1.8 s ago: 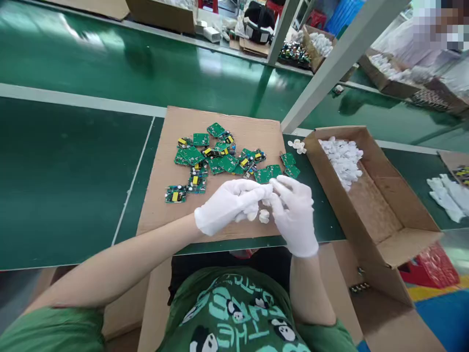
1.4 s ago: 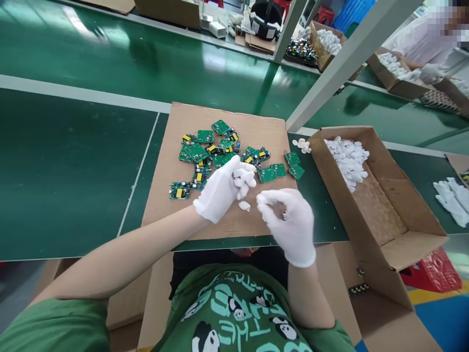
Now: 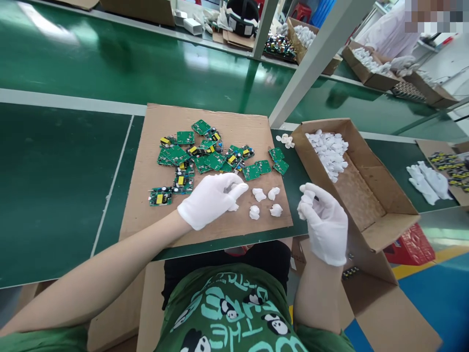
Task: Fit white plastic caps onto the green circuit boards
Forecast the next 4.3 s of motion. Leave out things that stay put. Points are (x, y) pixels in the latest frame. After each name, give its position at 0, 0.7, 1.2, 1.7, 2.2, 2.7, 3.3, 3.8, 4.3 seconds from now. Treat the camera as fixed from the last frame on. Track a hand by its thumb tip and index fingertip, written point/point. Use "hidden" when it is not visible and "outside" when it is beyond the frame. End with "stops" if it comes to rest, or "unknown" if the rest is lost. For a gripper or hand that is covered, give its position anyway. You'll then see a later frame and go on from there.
bunch of white plastic caps: hidden hidden hidden hidden (341, 167) (317, 173) (256, 187) (248, 196) (247, 202)
left hand: (247, 185)/(243, 194) (247, 200)/(248, 196) (245, 196)/(251, 191) (243, 191)/(250, 189) (242, 194)/(247, 195) (245, 192)/(252, 184) (257, 190)/(265, 186) (260, 201)/(259, 200) (262, 215)/(255, 206)
right hand: (300, 202)/(305, 185) (348, 184)/(350, 170) (334, 156)/(332, 158) unknown

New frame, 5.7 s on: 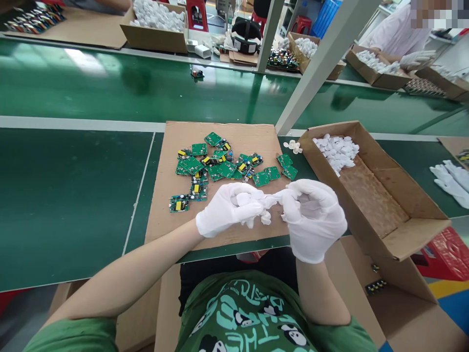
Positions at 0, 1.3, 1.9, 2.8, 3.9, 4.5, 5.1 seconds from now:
bunch of white plastic caps: (254, 200) (258, 205) (257, 201) (248, 198) (265, 209) (262, 206) (253, 201)
left hand: (269, 209)/(263, 203) (273, 218)/(266, 214) (267, 202)/(266, 207) (263, 208)/(261, 191) (271, 220)/(277, 209) (267, 197)/(270, 200) (261, 185)/(262, 185)
right hand: (292, 190)/(300, 185) (270, 215)/(275, 204) (295, 188)/(296, 180) (290, 213)/(304, 203) (285, 228)/(291, 199) (272, 213)/(272, 200) (315, 204)/(308, 194)

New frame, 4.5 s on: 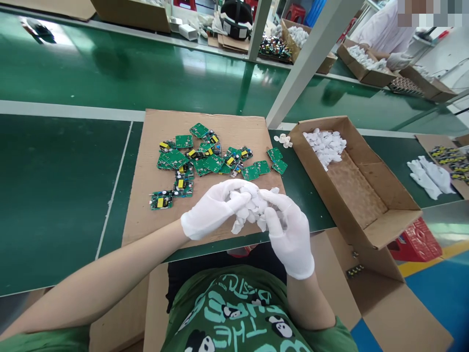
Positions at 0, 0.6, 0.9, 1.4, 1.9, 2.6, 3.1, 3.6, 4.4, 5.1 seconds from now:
bunch of white plastic caps: (250, 201) (240, 196) (242, 195) (252, 202) (252, 210) (254, 208) (247, 207) (244, 200) (244, 192) (228, 174)
white plastic cap: hidden (287, 200) (298, 218) (289, 218) hidden hidden hidden (290, 212) stops
white plastic cap: hidden hidden hidden hidden hidden hidden (278, 210) hidden hidden (273, 180)
left hand: (255, 192)/(259, 195) (249, 180)/(250, 180) (248, 180)/(250, 180) (257, 204)/(264, 191) (258, 223)/(264, 196) (263, 206)/(261, 206) (264, 221)/(258, 204) (253, 189)/(254, 189) (254, 191)/(250, 180) (223, 163)/(229, 156)
right hand: (260, 209)/(260, 196) (303, 199)/(297, 189) (304, 207)/(305, 192) (287, 221)/(292, 209) (254, 215)/(251, 204) (259, 218)/(254, 205) (283, 197)/(285, 186) unknown

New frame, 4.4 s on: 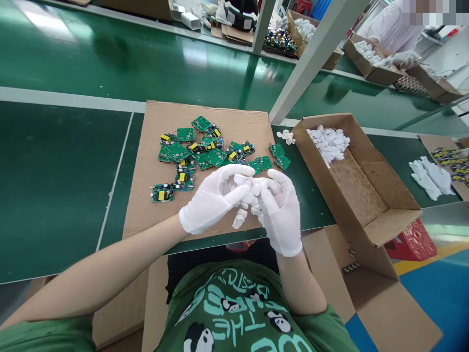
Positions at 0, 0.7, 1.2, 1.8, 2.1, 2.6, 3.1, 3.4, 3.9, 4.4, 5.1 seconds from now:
green circuit board with yellow transformer: (163, 193) (163, 193) (163, 193) (163, 193) (163, 193) (163, 193) (163, 193) (163, 193) (154, 194) (275, 235) (275, 230)
bunch of white plastic caps: (247, 187) (231, 167) (245, 186) (248, 186) (251, 191) (252, 198) hidden hidden hidden hidden hidden
white plastic cap: hidden hidden hidden hidden hidden hidden (298, 207) (293, 218) (298, 234) (305, 234) (289, 228)
white plastic cap: hidden hidden hidden hidden hidden hidden (192, 204) (188, 218) (187, 222) stops
left hand: (257, 185)/(253, 174) (226, 157)/(232, 149) (248, 177)/(251, 165) (253, 200)/(259, 171) (257, 201)/(250, 182) (259, 204)/(254, 193) (205, 210)/(202, 191) (184, 213)/(181, 198) (166, 200)/(154, 183) (280, 245)/(269, 205) (276, 218)/(271, 205)
right hand: (263, 186)/(267, 173) (230, 221)/(225, 217) (260, 199)/(265, 178) (262, 192)/(258, 174) (256, 198)/(256, 184) (258, 203)/(260, 188) (304, 208)/(300, 191) (299, 225)/(289, 200) (305, 245)/(302, 232) (300, 239)/(299, 227) (284, 237)/(290, 220)

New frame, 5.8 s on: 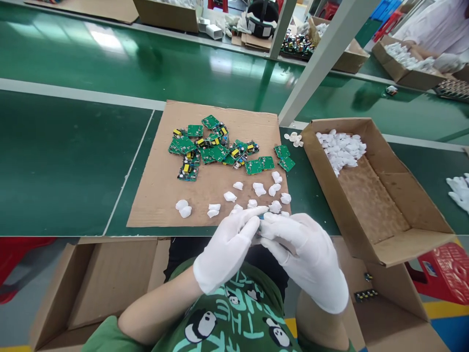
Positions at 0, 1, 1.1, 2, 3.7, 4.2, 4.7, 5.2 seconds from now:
green circuit board with yellow transformer: (260, 225) (278, 245) (279, 246) hidden (258, 247) (207, 220) (245, 102) (210, 85)
white plastic cap: (267, 229) (278, 248) (278, 247) (275, 243) (250, 242) (204, 219) (208, 132) (211, 82)
left hand: (265, 216)/(276, 210) (282, 230)/(271, 249) (279, 225)/(267, 249) (285, 257)/(284, 263) (279, 256)/(271, 262) (251, 257)/(258, 225) (181, 174)/(177, 158) (187, 174)/(181, 169)
right hand: (267, 235)/(265, 230) (262, 270)/(274, 239) (262, 269)/(272, 237) (277, 279)/(273, 236) unknown

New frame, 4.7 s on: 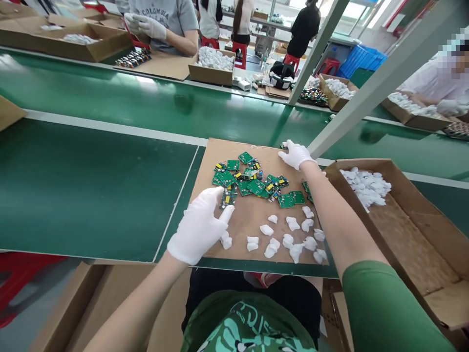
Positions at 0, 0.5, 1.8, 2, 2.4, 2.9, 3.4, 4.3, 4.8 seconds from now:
green circuit board with yellow transformer: (229, 199) (226, 202) (280, 208) (285, 217) (289, 221) (291, 226) (298, 231) (296, 240) (304, 253)
white plastic cap: (287, 186) (277, 143) stops
white plastic cap: hidden hidden (302, 233) (305, 237) (311, 245) (304, 239) (313, 238) (310, 241) (298, 250)
left hand: (229, 206)/(224, 191) (229, 204)/(222, 199) (291, 206)/(288, 201) (288, 206)/(296, 205) (290, 214)/(297, 209) (294, 218)/(300, 211) (296, 246)/(311, 217) (294, 249)/(305, 227) (310, 249)/(309, 252)
right hand: (279, 144)/(283, 145) (271, 226)/(270, 216) (307, 236)/(298, 221) (314, 246)/(303, 229) (314, 249)/(321, 245) (304, 239)/(300, 232) (312, 247)/(313, 237) (296, 248)/(318, 235) (292, 254)/(298, 240)

